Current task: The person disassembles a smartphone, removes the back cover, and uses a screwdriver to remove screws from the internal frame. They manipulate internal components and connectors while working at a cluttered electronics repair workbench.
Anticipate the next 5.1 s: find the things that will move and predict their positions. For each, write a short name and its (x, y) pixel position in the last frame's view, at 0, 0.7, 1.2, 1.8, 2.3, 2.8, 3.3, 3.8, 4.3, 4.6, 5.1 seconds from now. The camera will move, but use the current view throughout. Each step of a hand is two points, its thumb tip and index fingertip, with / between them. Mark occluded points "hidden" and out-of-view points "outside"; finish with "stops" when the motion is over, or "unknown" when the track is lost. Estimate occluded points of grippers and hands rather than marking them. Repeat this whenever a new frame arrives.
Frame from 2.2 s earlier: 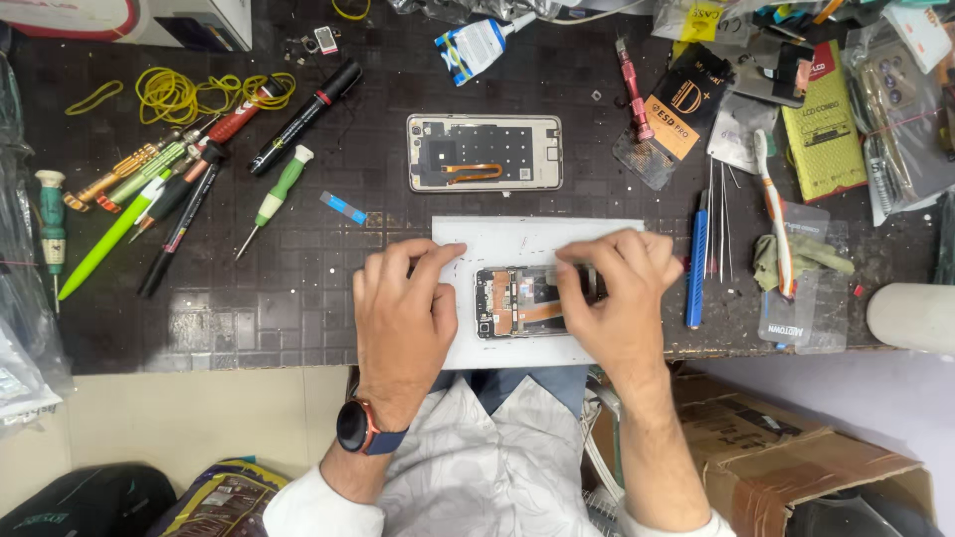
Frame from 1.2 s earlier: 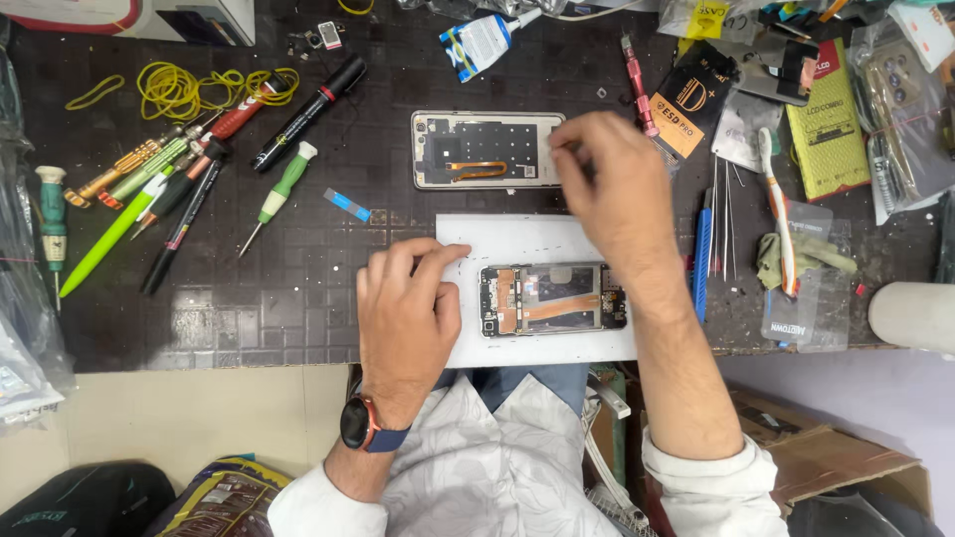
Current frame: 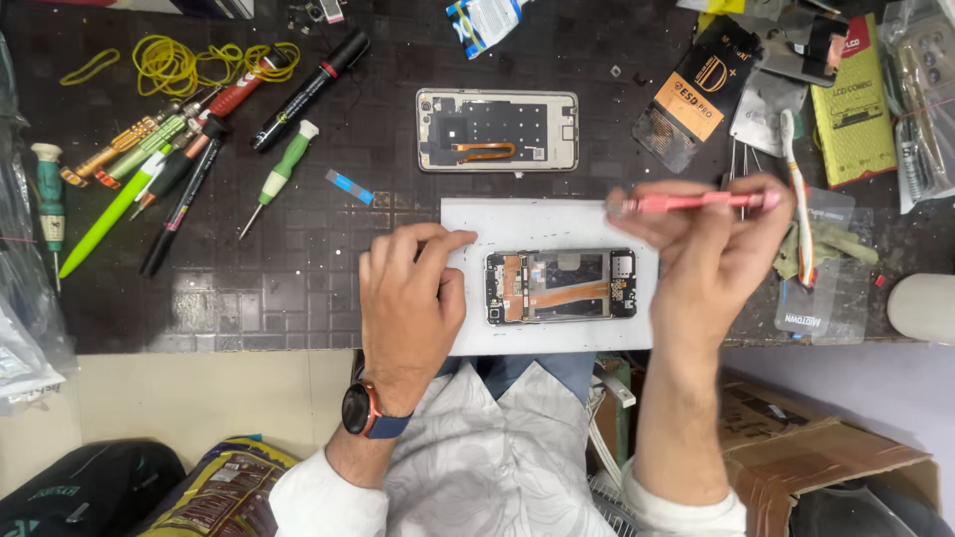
red precision screwdriver: (692, 200) (561, 268) (526, 290) (512, 280) (511, 284) hidden hidden hidden hidden hidden hidden
left hand: (442, 271)/(467, 237) (442, 270)/(467, 236) (444, 270)/(466, 236) (444, 270)/(466, 236) (440, 270)/(464, 236) (444, 267)/(466, 232) (443, 267)/(465, 232) (444, 267)/(466, 232) (442, 267)/(464, 233) (469, 263)/(466, 235) (470, 260)/(468, 235)
right hand: (716, 191)/(730, 181) (531, 279)/(594, 224) (514, 293)/(525, 265) (524, 295)/(518, 274) (516, 305)/(524, 279) (507, 307)/(508, 280) (522, 294)/(512, 273) (534, 297)/(519, 277) (541, 300)/(519, 274) (539, 293)/(518, 277) (521, 292)/(521, 270)

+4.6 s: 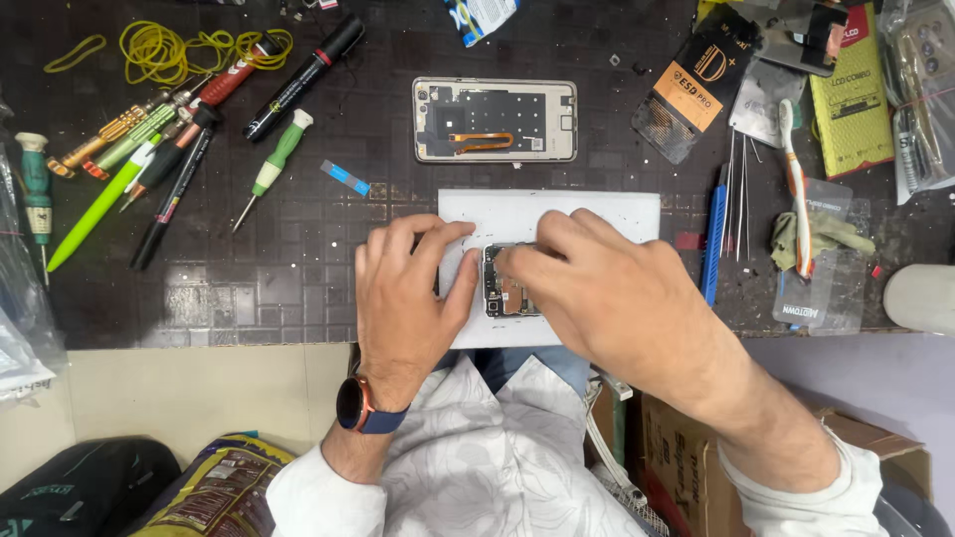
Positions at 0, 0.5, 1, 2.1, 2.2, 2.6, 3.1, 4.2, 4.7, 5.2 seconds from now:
red precision screwdriver: hidden hidden hidden (512, 270) (541, 269) (573, 257) (597, 240) (598, 248) (599, 261) (603, 261)
left hand: (469, 257)/(466, 228) (470, 254)/(467, 229) (468, 254)/(466, 231) (485, 289)/(486, 254) (490, 291)/(488, 257) (489, 279)/(488, 265) (493, 165)/(490, 153) (463, 174)/(461, 171) (474, 149)/(455, 146) (497, 109)/(477, 90)
right hand: (540, 287)/(519, 271) (522, 286)/(521, 264) (523, 296)/(503, 276) (519, 285)/(526, 261) (534, 283)/(533, 257) (587, 257)/(595, 240) (628, 239)/(640, 221) (618, 246)/(634, 226) (622, 260)/(637, 240) (618, 264)/(637, 241)

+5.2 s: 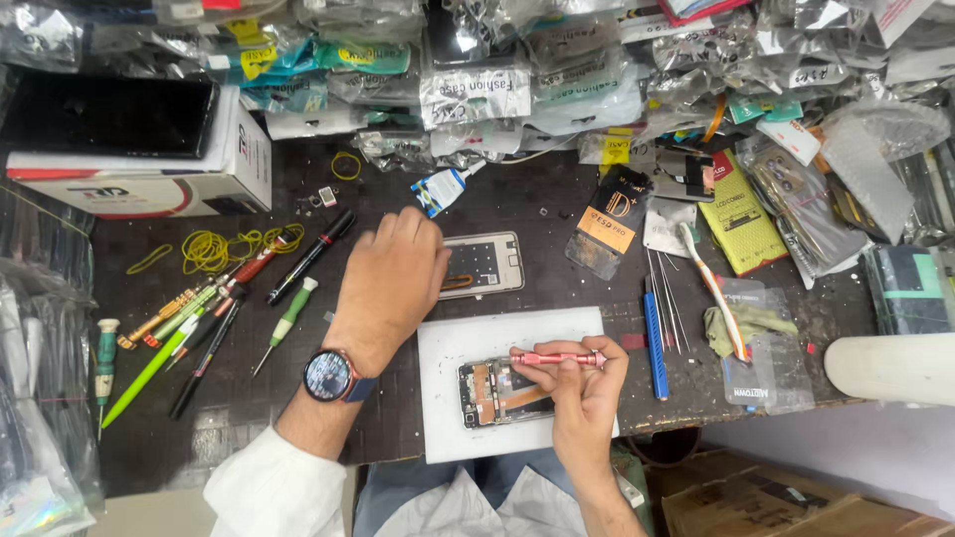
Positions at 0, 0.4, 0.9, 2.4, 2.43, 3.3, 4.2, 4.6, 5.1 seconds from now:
red precision screwdriver: (555, 358) (557, 358) (524, 364) (476, 379) (476, 379) (476, 374) (473, 391) hidden hidden
left hand: (446, 255)/(430, 245) (453, 332)/(435, 294) (487, 446)/(440, 361) (478, 432)/(447, 360) (479, 431)/(447, 359) (468, 438)/(456, 358) (461, 436)/(445, 362) stops
right hand: (568, 359)/(580, 337) (545, 363)/(585, 334) (504, 378)/(551, 331) (470, 401)/(449, 381) (469, 401)/(448, 382) (475, 384)/(461, 363) (483, 388)/(465, 391) (462, 390)/(451, 383) (455, 399)/(425, 374)

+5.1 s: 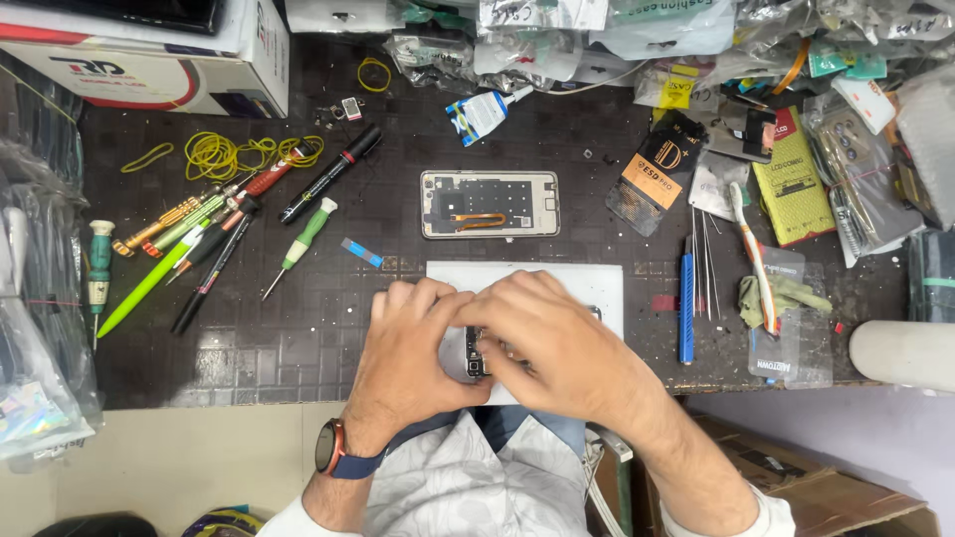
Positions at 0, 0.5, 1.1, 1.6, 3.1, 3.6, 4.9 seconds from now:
red precision screwdriver: hidden hidden hidden hidden (526, 313) (625, 301) (543, 357)
left hand: (483, 383)/(472, 303) (483, 384)/(473, 302) (485, 388)/(472, 307) (485, 387)/(474, 305) (473, 335)/(468, 322) (453, 314)/(445, 319) (476, 299)/(469, 274)
right hand: (491, 344)/(462, 314) (498, 353)/(481, 317) (490, 346)/(486, 318) (482, 343)/(489, 320) (546, 322)/(546, 300) (644, 299)/(660, 274) (511, 373)/(569, 326)

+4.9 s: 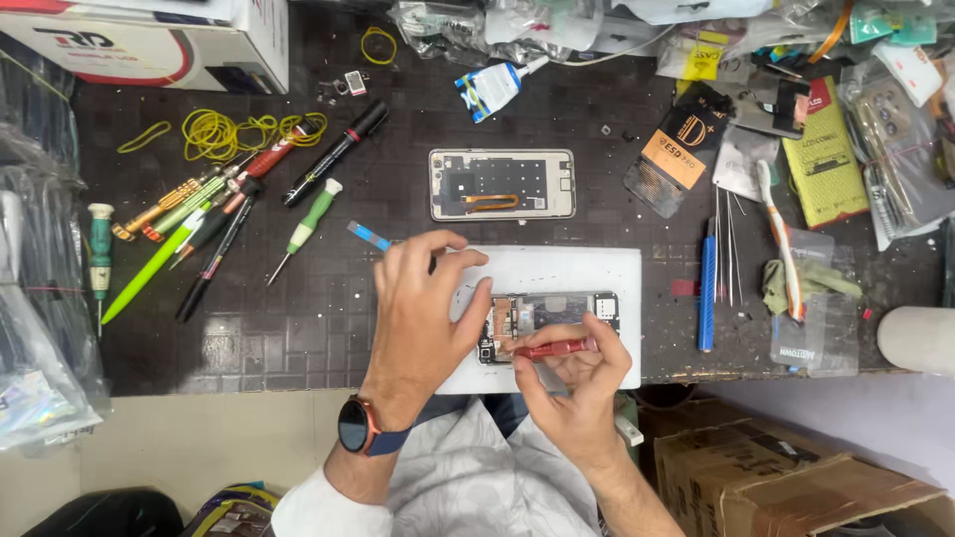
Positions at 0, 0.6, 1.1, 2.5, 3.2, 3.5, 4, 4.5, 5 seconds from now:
red precision screwdriver: (555, 348) (509, 380) (501, 379) (526, 382) (514, 373) (507, 365) (508, 385) stops
right hand: (522, 362)/(584, 316) (497, 394)/(499, 385) (494, 407)/(483, 390) (508, 395)/(506, 385) (502, 379)/(513, 361) (512, 388)/(513, 369) (491, 414)/(488, 397) (488, 415)/(489, 403) (494, 417)/(487, 405)

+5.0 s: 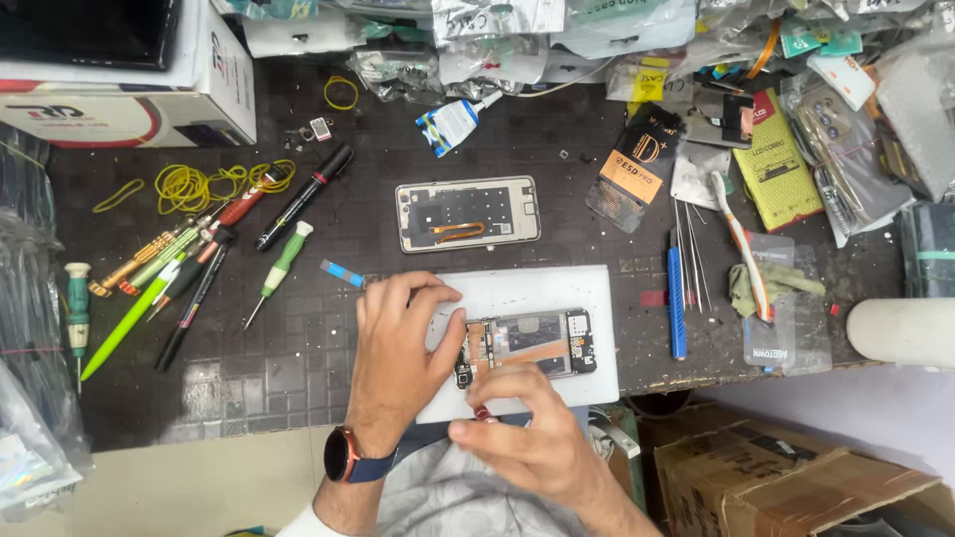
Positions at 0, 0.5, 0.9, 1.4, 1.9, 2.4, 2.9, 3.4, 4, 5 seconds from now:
red precision screwdriver: (482, 413) (483, 404) (495, 397) (493, 403) (498, 390) (556, 340) (575, 325) stops
left hand: (460, 317)/(453, 297) (461, 318)/(454, 298) (460, 316)/(453, 297) (460, 317)/(452, 297) (459, 316)/(451, 297) (466, 345)/(464, 333) (457, 390)/(452, 381) (464, 395)/(460, 379) (463, 389)/(455, 372) (448, 372)/(443, 357)
right hand: (473, 439)/(461, 427) (470, 420)/(489, 407) (477, 417)/(502, 403) (480, 409)/(501, 405) (487, 397)/(509, 382) (559, 345)/(608, 314) (576, 325)/(627, 294) (571, 336)/(619, 302) stops

